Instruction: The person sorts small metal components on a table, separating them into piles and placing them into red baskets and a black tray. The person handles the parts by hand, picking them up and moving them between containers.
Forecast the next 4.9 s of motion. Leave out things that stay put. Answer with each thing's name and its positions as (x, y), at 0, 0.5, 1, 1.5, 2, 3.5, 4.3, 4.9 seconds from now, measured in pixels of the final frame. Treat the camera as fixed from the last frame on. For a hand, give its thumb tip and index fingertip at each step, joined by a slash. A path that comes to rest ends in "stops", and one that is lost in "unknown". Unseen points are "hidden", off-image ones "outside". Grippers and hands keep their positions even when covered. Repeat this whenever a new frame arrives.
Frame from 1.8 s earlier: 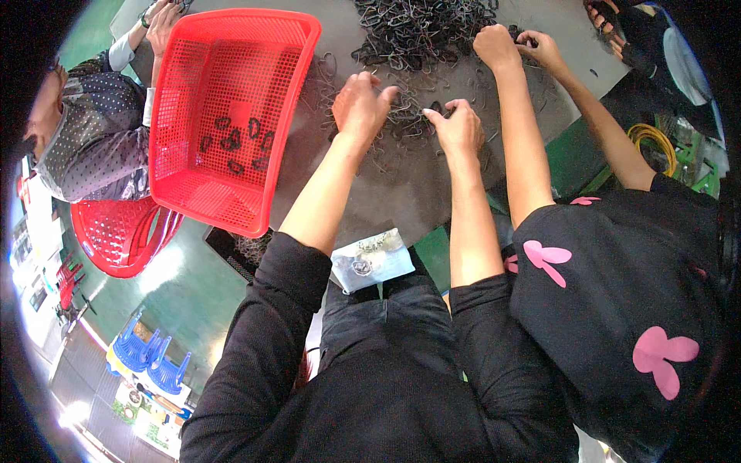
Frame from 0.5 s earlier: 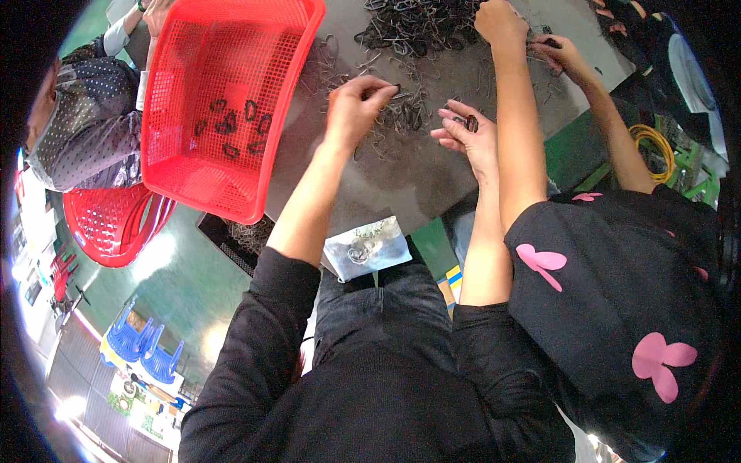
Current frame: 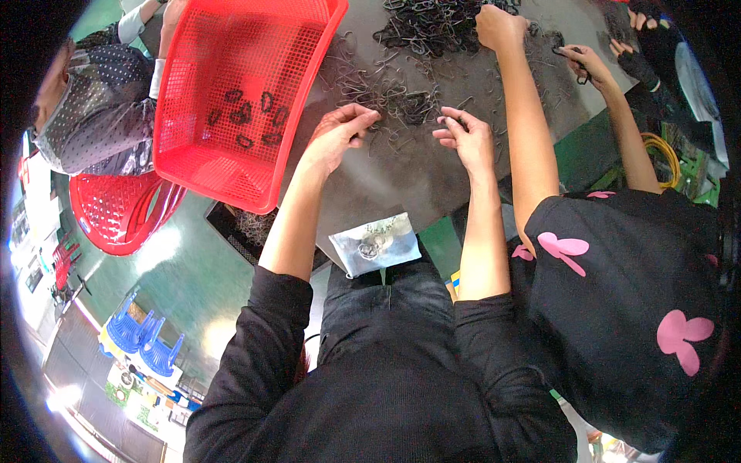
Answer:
handful of black metal clips: hidden hidden hidden hidden hidden hidden (426, 124) (394, 138)
left hand: (372, 115)/(374, 118) (245, 110)/(246, 103) (360, 116)/(348, 107) (366, 126)/(361, 114) (371, 124)/(376, 121) (345, 116)/(347, 127) (358, 113)/(349, 106) (365, 127)/(357, 119)
right hand: (445, 116)/(439, 108) (329, 90)/(323, 83) (388, 77)/(385, 70) (383, 95)/(389, 77) (418, 108)/(417, 105) (404, 115)/(407, 108) (425, 128)/(434, 129) (391, 145)/(395, 134)

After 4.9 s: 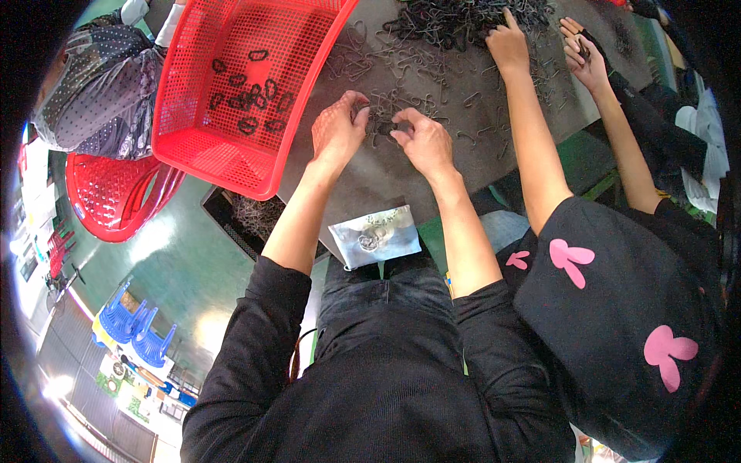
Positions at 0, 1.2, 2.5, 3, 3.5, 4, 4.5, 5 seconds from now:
handful of black metal clips: (399, 126) (422, 118) hidden hidden hidden hidden hidden hidden
left hand: (370, 114)/(363, 106) (380, 110)/(376, 107) (402, 95)/(403, 68) outside (413, 21)/(413, 5) (397, 138)/(408, 122) (405, 58)/(412, 41) (385, 103)/(385, 91)
right hand: (396, 134)/(401, 122) (396, 117)/(400, 116) (418, 98)/(434, 77) (411, 65)/(447, 38) (446, 30)/(457, 17) (435, 95)/(436, 80) (426, 69)/(430, 51) (396, 42)/(390, 25)

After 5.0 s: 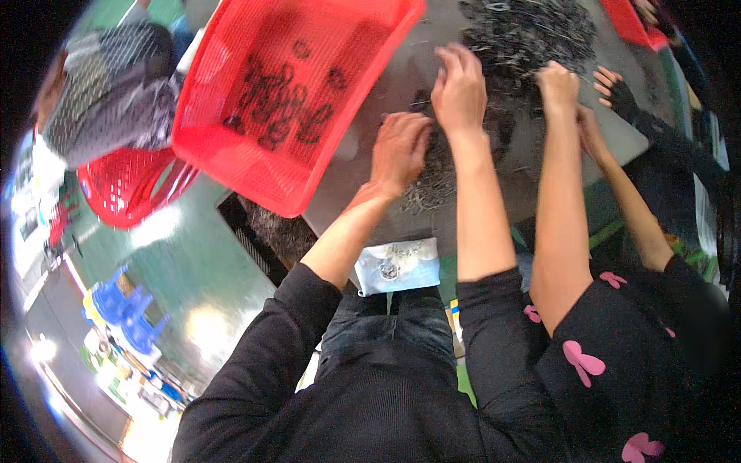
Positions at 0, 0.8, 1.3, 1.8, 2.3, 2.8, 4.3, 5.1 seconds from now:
handful of black metal clips: hidden (419, 97) (473, 110) (468, 107) (467, 114) (465, 124) (494, 146) (434, 149)
left hand: (428, 132)/(429, 120) (404, 201)/(410, 188) (434, 121)/(423, 103) (437, 153)/(437, 148) (428, 176)/(426, 168) (422, 170)/(422, 164) (405, 128)/(406, 132) (400, 131)/(391, 134)
right hand: (447, 70)/(444, 51) (407, 102)/(420, 90) (461, 103)/(465, 102) (458, 106)/(467, 106) (455, 115)/(466, 110) (461, 130)/(465, 115) (509, 132)/(501, 121) (424, 153)/(435, 148)

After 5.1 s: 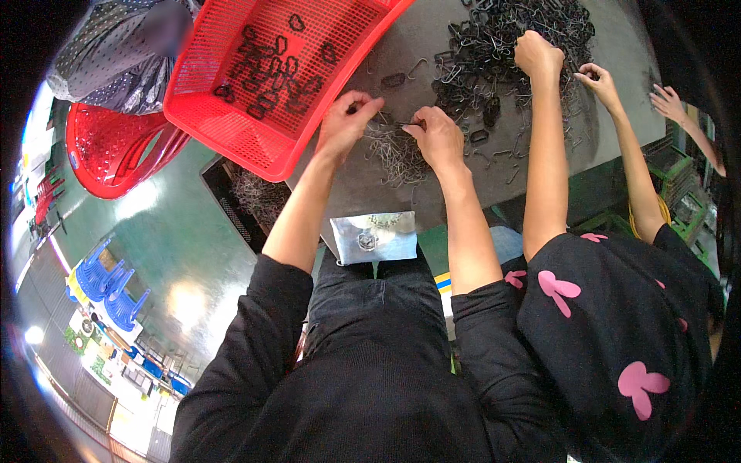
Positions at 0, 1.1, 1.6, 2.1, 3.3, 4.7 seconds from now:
black plastic tray: (247, 204) (247, 204) (247, 204) (247, 204) (246, 243) (275, 232)
large tangled clump of wire hooks: (259, 198) (259, 198) (259, 198) (259, 198) (230, 249) (260, 253)
handful of black metal clips: (419, 124) (443, 129) hidden hidden hidden hidden
left hand: (387, 104)/(378, 107) (383, 122)/(382, 133) (270, 83)/(259, 69) (222, 244)/(219, 235) (246, 288)/(245, 277) (261, 275)/(254, 254)
right hand: (410, 127)/(420, 123) (426, 128)/(435, 127) (301, 52)/(312, 25) (264, 184)/(247, 175) (307, 193)/(313, 172) (262, 227)/(244, 231)

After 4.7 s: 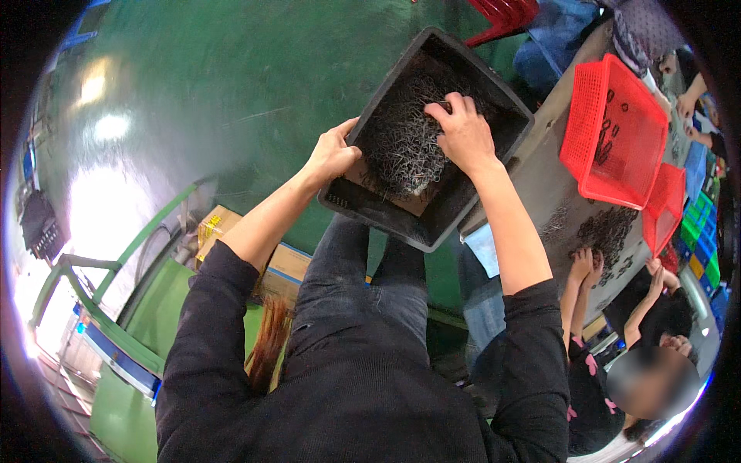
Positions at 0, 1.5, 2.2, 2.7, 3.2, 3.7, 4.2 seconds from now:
black plastic tray: (421, 141) (464, 181) (455, 198) (460, 187) (452, 188) (457, 192) (457, 195)
large tangled clump of wire hooks: (411, 145) (513, 156) (517, 172) (471, 230) (474, 243) (471, 257) (468, 262)
left hand: (355, 153)/(360, 122) (368, 187)/(377, 129) (350, 202)/(378, 166) (330, 227)/(351, 176) (321, 243)/(339, 195) (320, 249)/(339, 203) (319, 251)/(339, 198)
right hand: (447, 132)/(429, 110) (573, 175)/(577, 128) (580, 197)/(585, 145) (433, 299)/(437, 290) (422, 313)/(422, 315) (416, 326)/(415, 329) (424, 325)/(422, 330)

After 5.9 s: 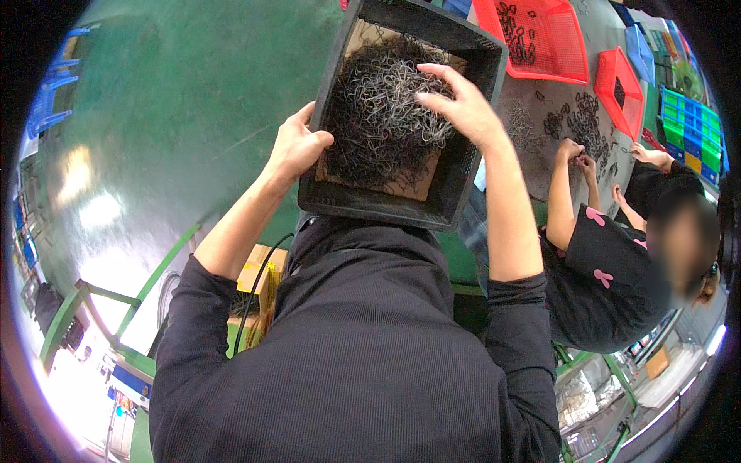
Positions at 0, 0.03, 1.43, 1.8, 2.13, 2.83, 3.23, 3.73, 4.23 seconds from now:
black plastic tray: (402, 113) (403, 113) (383, 91) (397, 70) (397, 71) (404, 69) stops
large tangled clump of wire hooks: (391, 104) (390, 104) (384, 81) (397, 55) (394, 61) (402, 63) (411, 69) stops
left hand: (325, 137)/(330, 108) (326, 137)/(331, 109) (330, 118)/(333, 95) (348, 91)/(348, 71) (352, 91)/(351, 73) (358, 74)/(343, 47) (388, 91)/(385, 51) (391, 88)/(391, 67) (395, 60)/(386, 52)
right hand: (421, 101)/(419, 69) (411, 105)/(418, 68) (385, 91)/(385, 75) (399, 71)/(399, 56) (406, 65)/(408, 52) (416, 67)/(420, 54) (421, 62)/(428, 55) (420, 64)/(427, 55) (402, 85)/(399, 73)

